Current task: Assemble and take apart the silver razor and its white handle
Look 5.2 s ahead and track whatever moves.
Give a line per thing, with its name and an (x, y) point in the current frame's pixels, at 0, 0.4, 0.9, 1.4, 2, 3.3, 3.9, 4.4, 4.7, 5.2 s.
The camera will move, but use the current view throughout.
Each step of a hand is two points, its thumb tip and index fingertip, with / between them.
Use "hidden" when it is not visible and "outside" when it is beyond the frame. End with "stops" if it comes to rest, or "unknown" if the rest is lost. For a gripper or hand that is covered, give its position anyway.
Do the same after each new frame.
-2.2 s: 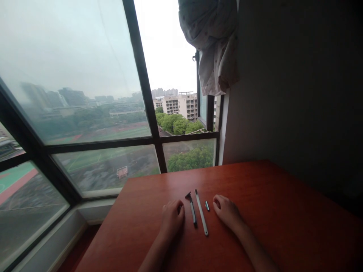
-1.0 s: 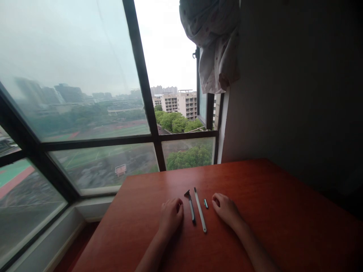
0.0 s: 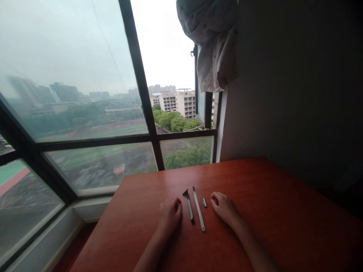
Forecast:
silver razor handle: (190, 207) (190, 207) (190, 207) (190, 207) (190, 207) (185, 201) (189, 203) (190, 213) stops
teal razor blade cartridge: (185, 192) (185, 192) (185, 192) (185, 192) (185, 192) (186, 188) (196, 194) (200, 204) (202, 206) (202, 208)
left hand: (180, 205)/(181, 207) (180, 205)/(181, 208) (180, 205)/(181, 208) (180, 205)/(181, 208) (180, 205)/(182, 208) (186, 199)/(185, 204) (189, 200)/(191, 211) (192, 202)/(192, 222) (195, 205)/(193, 224) (196, 206)/(190, 224)
right hand: (214, 200)/(212, 203) (215, 200)/(212, 202) (214, 200)/(212, 202) (215, 200)/(213, 203) (215, 201)/(213, 203) (215, 201)/(214, 204) (211, 202)/(208, 201) (202, 215)/(198, 197) (203, 215)/(199, 200) (203, 218)/(199, 201)

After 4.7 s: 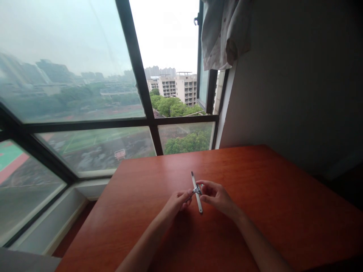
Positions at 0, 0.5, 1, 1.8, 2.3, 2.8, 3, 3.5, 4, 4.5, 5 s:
silver razor handle: (188, 196) (189, 195) (188, 192) (181, 184) stops
white long-handled brush: (197, 193) (197, 193) (197, 193) (197, 193) (197, 193) (194, 190) (198, 188) stops
teal razor blade cartridge: (199, 190) (200, 192) (203, 189) (241, 183) stops
left hand: (192, 189)/(190, 206) (194, 189)/(186, 206) (190, 187)/(185, 203) (181, 181)/(182, 194) (182, 181)/(183, 193) (183, 182)/(184, 191) stops
right hand: (200, 198)/(196, 184) (200, 201)/(196, 185) (201, 197)/(197, 183) (246, 187)/(237, 182) (226, 185)/(221, 180) (196, 196)/(193, 189) (202, 193)/(196, 186) (206, 188)/(200, 182) (205, 189)/(200, 184) (205, 188)/(200, 185) (203, 190)/(198, 187)

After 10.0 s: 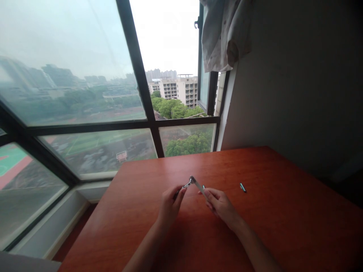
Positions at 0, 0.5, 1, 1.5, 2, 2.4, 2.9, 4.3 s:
right hand: (205, 190)/(198, 194) (205, 191)/(197, 195) (205, 190)/(198, 193) (205, 191)/(201, 196) (204, 192)/(199, 190) (205, 191)/(200, 197) (205, 192)/(200, 187) (206, 190)/(201, 186)

